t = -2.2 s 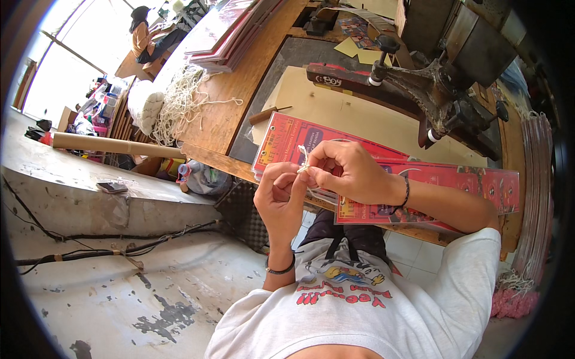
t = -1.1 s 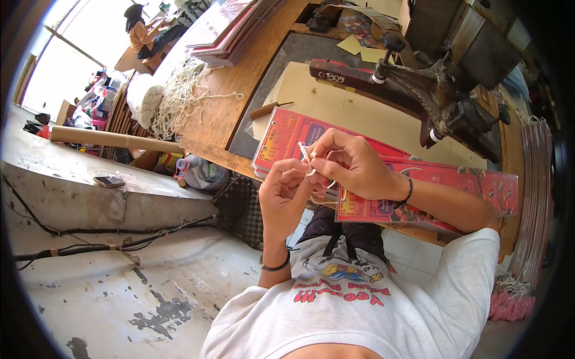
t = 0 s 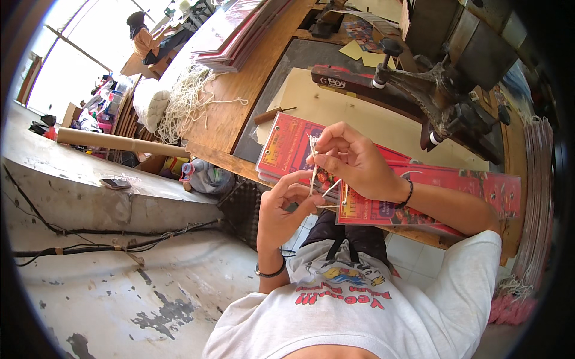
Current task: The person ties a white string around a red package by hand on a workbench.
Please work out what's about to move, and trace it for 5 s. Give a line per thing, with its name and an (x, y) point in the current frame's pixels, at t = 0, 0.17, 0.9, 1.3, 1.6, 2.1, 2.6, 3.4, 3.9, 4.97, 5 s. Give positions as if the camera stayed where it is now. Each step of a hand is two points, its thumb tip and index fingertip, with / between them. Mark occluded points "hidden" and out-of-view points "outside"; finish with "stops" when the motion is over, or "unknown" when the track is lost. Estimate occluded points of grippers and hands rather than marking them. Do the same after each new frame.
white string loop: (314, 175) (314, 173) (307, 192) (308, 192) (311, 191) (308, 189) (312, 193) (317, 206) (306, 196) (316, 196) (317, 196)
left hand: (317, 199)/(310, 174) (308, 194)/(305, 173) (296, 178)/(295, 173) (300, 180)/(299, 175) (303, 180)/(304, 176) (295, 177)/(296, 170) (309, 186)/(309, 175) (308, 192)/(308, 185) (295, 190)/(290, 182) (303, 189)/(309, 180) (304, 188)/(310, 179)
right hand: (319, 159)/(319, 145) (319, 162)/(317, 147) (311, 188)/(308, 174) (314, 175)/(309, 168) (316, 173)/(309, 166) (313, 177)/(306, 160) (314, 175)/(306, 165) (312, 198)/(310, 188) (310, 182)/(300, 164) (318, 173)/(313, 167) (318, 172)/(314, 165)

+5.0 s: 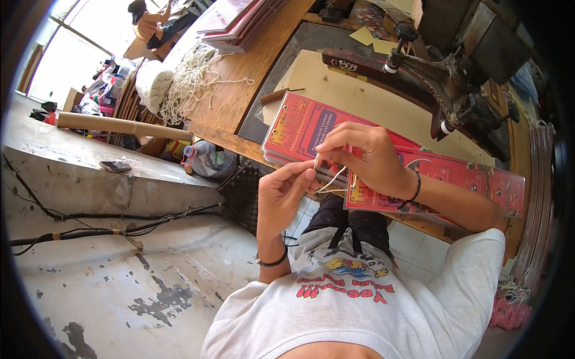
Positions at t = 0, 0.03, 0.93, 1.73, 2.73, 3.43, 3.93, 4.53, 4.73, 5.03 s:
white string loop: (323, 180) (324, 179) (319, 177) (318, 180) (320, 176) (324, 178) (321, 173) (327, 174) stops
left hand: (310, 171)/(316, 162) (310, 171)/(317, 162) (311, 176)/(320, 174) (315, 168)/(310, 152) (303, 164)/(306, 158) (310, 166)/(313, 158) (306, 166)/(309, 157) (320, 168)/(315, 157) (326, 169)/(323, 159) (323, 170)/(321, 161)
right hand: (326, 155)/(322, 148) (326, 153)/(322, 147) (325, 147)/(322, 143) (323, 168)/(315, 159) (323, 170)/(312, 161) (324, 170)/(310, 163) (322, 165)/(311, 154) (329, 160)/(328, 151) (330, 158)/(331, 150) (330, 159)/(327, 152)

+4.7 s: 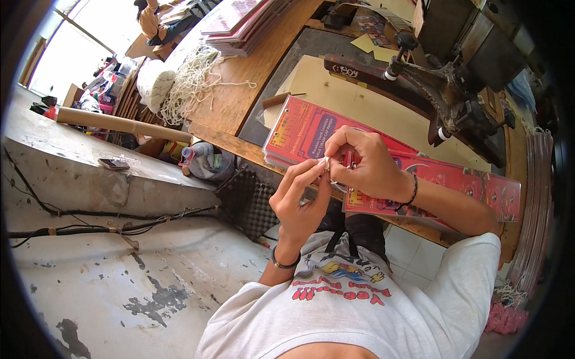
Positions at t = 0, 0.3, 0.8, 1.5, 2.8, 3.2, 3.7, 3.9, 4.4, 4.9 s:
white string loop: (329, 172) (329, 176) (331, 171) (327, 173) (305, 163) (302, 173) (309, 152) (306, 154) (322, 132) hidden
long red package: (432, 187) (432, 187) (432, 187) (432, 187) (432, 187) (432, 187) (432, 187) (432, 187) (443, 185) (404, 186)
left hand: (325, 172)/(322, 163) (322, 174)/(321, 164) (317, 168)/(316, 153) (317, 162)/(316, 160) (285, 147)/(296, 150) (232, 179)/(237, 158) (319, 163)/(322, 157) (319, 155)/(320, 147) (324, 122)/(323, 117) (356, 214)/(380, 158)
right hand: (330, 162)/(331, 154) (330, 162)/(327, 155) (334, 159)/(331, 152) (330, 169)/(328, 161) (322, 182)/(323, 178) (326, 187)/(324, 182) (329, 180)/(323, 169) (327, 167)/(324, 146) (431, 238)/(440, 180) (448, 244)/(464, 203)

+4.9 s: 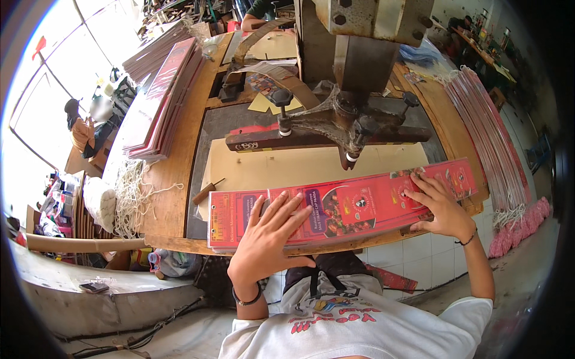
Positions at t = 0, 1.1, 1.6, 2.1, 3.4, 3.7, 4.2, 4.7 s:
white string loop: hidden (234, 173) (215, 194) (212, 178) (211, 185) stops
long red package: (349, 209) (343, 166) (339, 169) (336, 164) stops
wooden-handled awl: (205, 193) (205, 193) (205, 193) (205, 193) (171, 201) (169, 199) (172, 196) (183, 192)
left hand: (310, 259)/(307, 206) (248, 179)/(239, 166) (207, 177)/(205, 165) (202, 178)/(202, 174) (161, 201)/(154, 198) (161, 199)/(152, 188) (170, 196)/(163, 185) (188, 195)/(169, 180)
right hand: (414, 232)/(409, 192) (451, 175)/(450, 154) (456, 175)/(461, 158) (471, 189)/(468, 178) (465, 198)/(465, 194) (463, 200)/(463, 197) (462, 202)/(463, 198) (468, 198)/(468, 194)

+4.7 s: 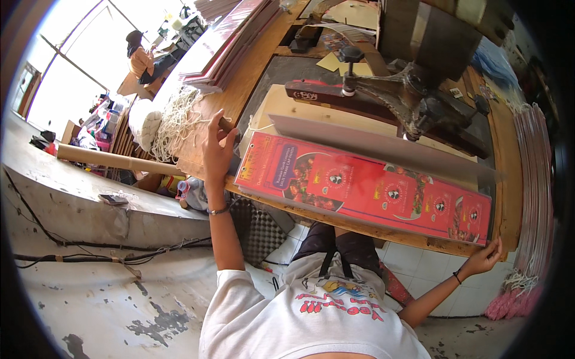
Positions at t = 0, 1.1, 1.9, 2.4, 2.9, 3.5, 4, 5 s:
wooden-handled awl: (226, 127) (222, 124) (219, 124) (223, 124) (224, 124) (212, 123) (222, 124) (222, 127)
left hand: (231, 130)/(216, 112) (236, 132)/(215, 110) (233, 130)/(212, 110) (235, 130)/(216, 111) (234, 130)/(216, 111) (226, 127)/(204, 111) (235, 129)/(215, 109) (232, 129)/(217, 110)
right hand: (497, 240)/(499, 236) (499, 241)/(501, 237) (499, 241)/(501, 236) (499, 241)/(501, 237) (499, 242)/(501, 237) (500, 242)/(502, 237) (500, 242)/(501, 237) (415, 239)/(418, 222)

